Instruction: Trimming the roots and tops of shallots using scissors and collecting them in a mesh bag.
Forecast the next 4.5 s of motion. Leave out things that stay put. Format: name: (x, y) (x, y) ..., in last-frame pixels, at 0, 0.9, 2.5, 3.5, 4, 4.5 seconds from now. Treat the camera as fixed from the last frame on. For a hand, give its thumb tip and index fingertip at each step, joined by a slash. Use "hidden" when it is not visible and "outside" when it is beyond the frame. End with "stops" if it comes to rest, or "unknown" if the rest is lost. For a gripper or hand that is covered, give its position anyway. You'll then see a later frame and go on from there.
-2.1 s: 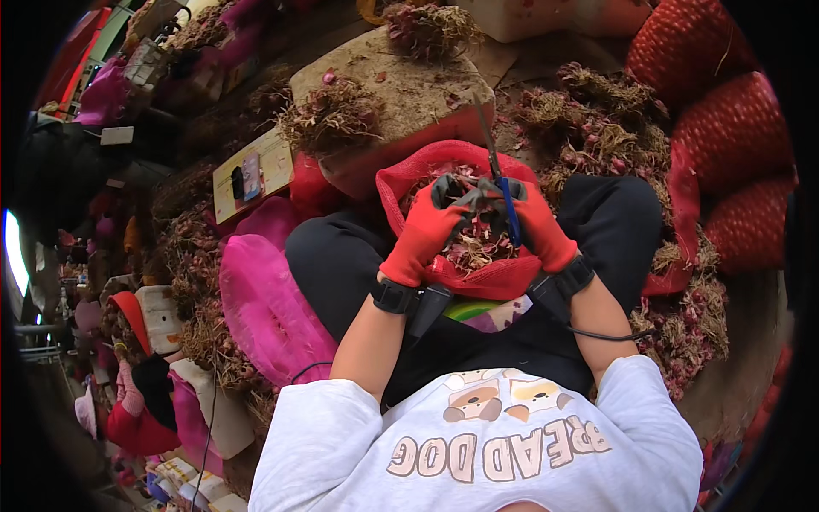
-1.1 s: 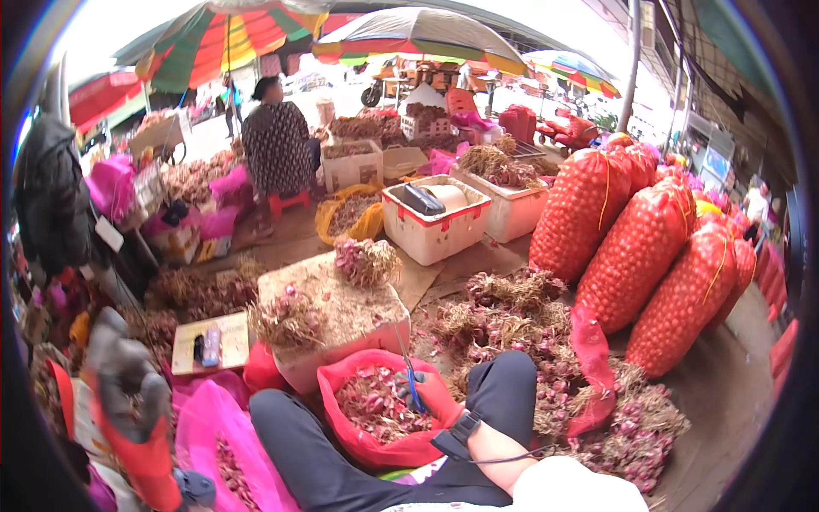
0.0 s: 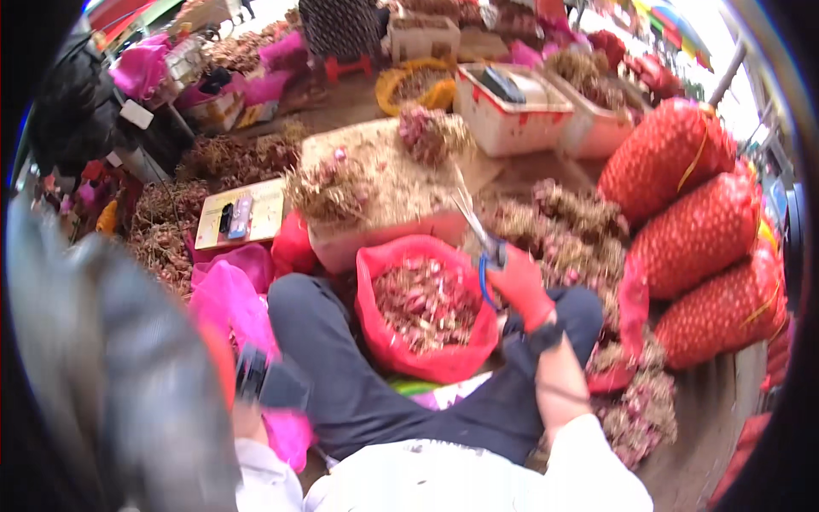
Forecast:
blue-handled scissors: (484, 239) (493, 265) (594, 450) (490, 260) (465, 269) (464, 311)
purple shallot: hidden (407, 285) (408, 271) (410, 279) (435, 290) (409, 272)
left hand: (323, 192)/(320, 146) (411, 291)/(397, 280) (412, 281)/(407, 267) (416, 285)/(418, 265) (425, 293)/(431, 288) (394, 267)/(402, 264)
right hand: (483, 262)/(497, 253) (481, 260)/(467, 258) outside (466, 281)/(458, 277) (446, 287)/(441, 285) (450, 339)/(470, 326)

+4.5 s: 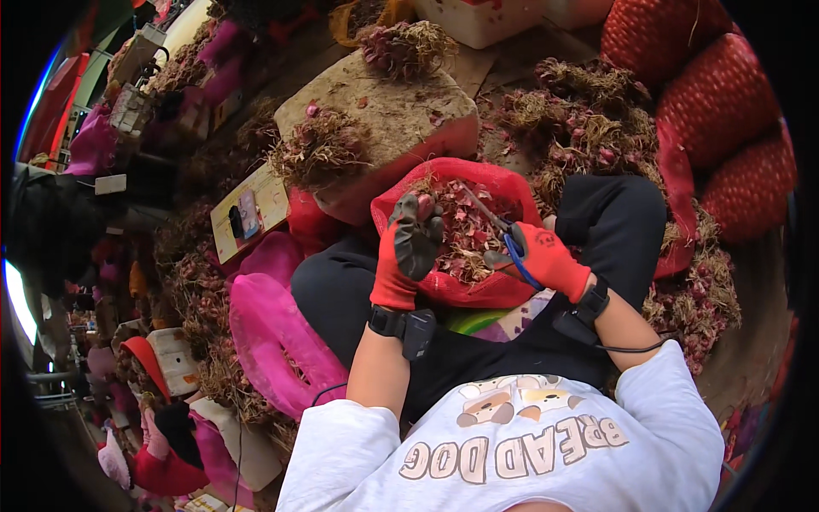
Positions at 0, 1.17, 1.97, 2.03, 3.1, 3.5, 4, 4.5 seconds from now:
blue-handled scissors: (500, 227) (482, 236) (483, 234) (481, 234) (455, 224) (449, 215) (470, 211) (449, 203)
left hand: (407, 206)/(414, 199) (427, 214)/(424, 193) (419, 215)/(422, 193) (420, 220)/(428, 194) (448, 230)/(454, 230) (440, 229)/(447, 225) (427, 229)/(425, 216) (434, 233)/(438, 213)
right hand: (494, 264)/(511, 241) (480, 260)/(494, 252) (484, 257)/(491, 247) (483, 255)/(491, 247) (478, 241)/(474, 227) (462, 235)/(469, 224) (463, 235)/(461, 236) (462, 227)/(465, 217)

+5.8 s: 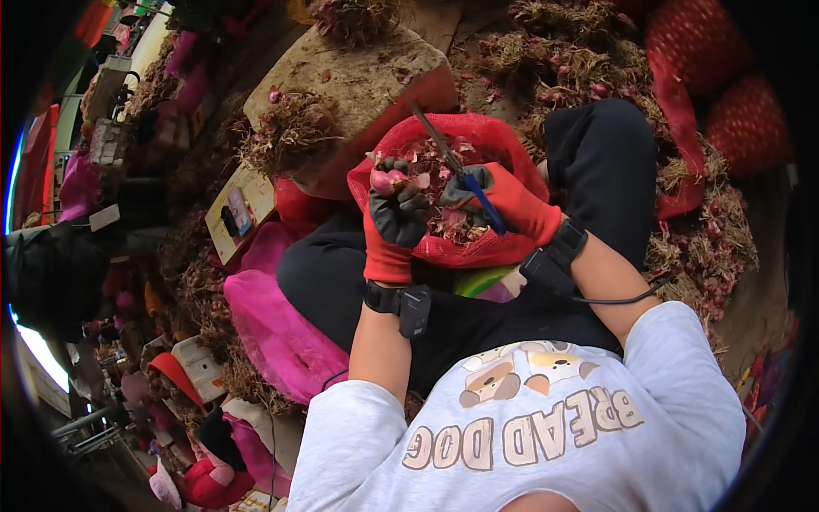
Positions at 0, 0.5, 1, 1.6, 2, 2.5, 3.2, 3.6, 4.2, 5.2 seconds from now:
blue-handled scissors: (456, 168) (462, 162) (473, 148) (463, 178) (464, 178) (466, 182) (462, 186) (471, 170) (458, 160) (446, 169)
purple shallot: (386, 182) (405, 172) (447, 191) (401, 175) (390, 169) (392, 168) (392, 166) (397, 165) (437, 174) (436, 190)
left hand: (388, 179)/(397, 167) (414, 175)/(404, 154) (435, 189)/(439, 176) (388, 170)/(389, 160) (389, 172)/(382, 158) (398, 177)/(381, 156) (396, 180)/(376, 154) (401, 181)/(384, 153) (440, 186)/(430, 154) (438, 198)/(442, 191)
right hand: (454, 198)/(450, 197) (457, 191)/(456, 177) (462, 170)/(457, 164) (474, 195)/(482, 180) (473, 199)/(482, 184) (476, 196)/(487, 184) (468, 198)/(471, 191) (473, 189)/(480, 181) (457, 188)/(456, 181) (451, 195)/(452, 176)

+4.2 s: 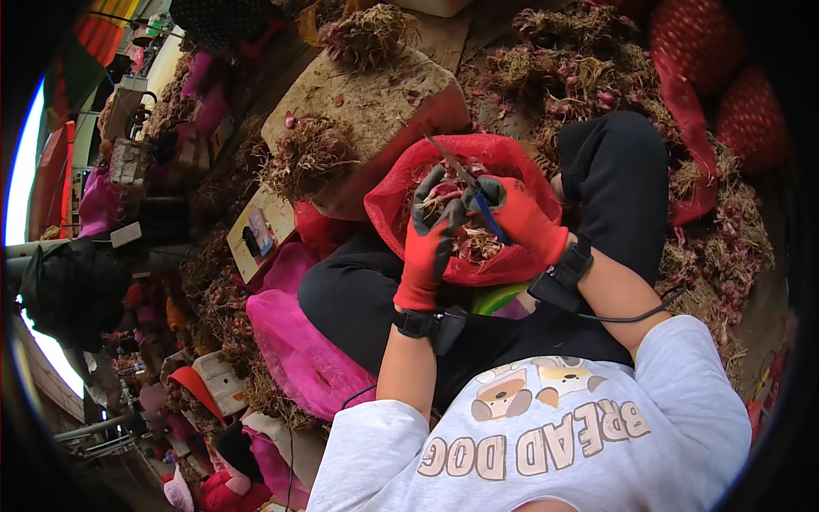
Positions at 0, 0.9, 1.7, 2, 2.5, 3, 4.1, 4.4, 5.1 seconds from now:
blue-handled scissors: (468, 180) (456, 190) (489, 157) (475, 181) (467, 186) (461, 200) (512, 143) (491, 155) (510, 154)
purple shallot: (448, 195) (448, 210) (466, 207) (460, 217) (467, 212) (463, 221) (488, 186) (483, 193) (481, 194)
left hand: (451, 207)/(441, 175) (450, 218)/(454, 211) (466, 227)/(469, 212) (459, 223)/(464, 214) (454, 221)/(466, 208) (469, 218)/(470, 216) (471, 216)/(467, 194) (476, 218)/(467, 191) (479, 217)/(481, 204)
right hand: (468, 207)/(467, 200) (463, 215)/(463, 196) (478, 196)/(470, 191) (469, 211)/(466, 200) (473, 213)/(473, 198) (475, 223)/(474, 201) (504, 168)/(488, 165) (495, 179)/(482, 177) (504, 172)/(492, 173)

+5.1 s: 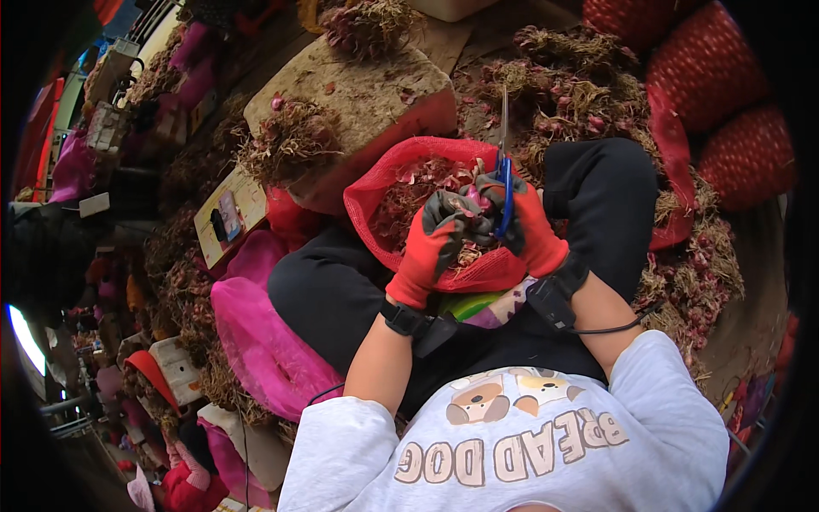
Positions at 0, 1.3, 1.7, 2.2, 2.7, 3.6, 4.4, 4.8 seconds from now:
blue-handled scissors: (503, 164) (487, 163) (485, 181) (459, 196) (454, 216) (469, 211) (489, 177) (452, 215)
purple shallot: (470, 201) (457, 193) (457, 187) (411, 185) (376, 189) (390, 198) (429, 208) (444, 229)
left hand: (465, 223)/(469, 211) (455, 214)/(446, 181) (457, 214)/(453, 181) (389, 200)/(399, 174) (357, 194)/(370, 167) (365, 196)/(395, 175) (431, 214)/(431, 197) (443, 215)/(451, 201)
right hand: (495, 181)/(482, 181) (477, 198)/(467, 178) (476, 201)/(472, 177) (463, 223)/(461, 203) (472, 235)/(470, 219) (488, 229)/(488, 215) (488, 210)/(484, 191) (474, 226)/(474, 210)

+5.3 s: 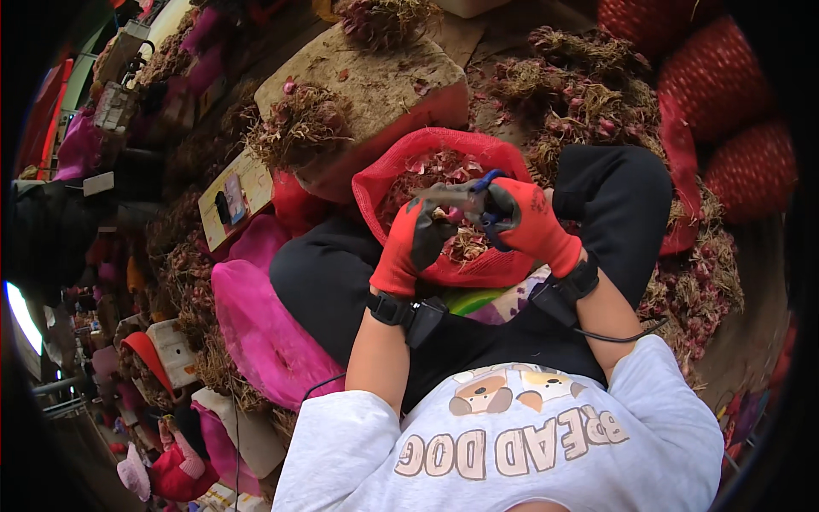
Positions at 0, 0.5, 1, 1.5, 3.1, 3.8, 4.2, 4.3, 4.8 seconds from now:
blue-handled scissors: (468, 201) (472, 184) (498, 172) (466, 213) (495, 159) (487, 193) (476, 184) (472, 183) (489, 181)
purple shallot: (453, 215) (464, 214) (453, 187) (393, 179) (463, 209) (420, 193) (460, 215) (464, 216) (433, 179)
left hand: (452, 227)/(455, 198) (455, 227)/(461, 198) (449, 204)/(449, 175) (385, 189)/(381, 157) (472, 217)/(475, 193) (400, 177)/(422, 164) (446, 204)/(456, 194) (456, 205)/(463, 196) (423, 185)/(422, 157)
right hand: (481, 220)/(485, 200) (486, 205)/(493, 183) (487, 195)/(481, 185) (480, 226)/(484, 218) (493, 185)/(500, 180) (498, 207)/(504, 195) (473, 206)/(474, 186) (478, 197)/(479, 181) (494, 205)/(499, 193)

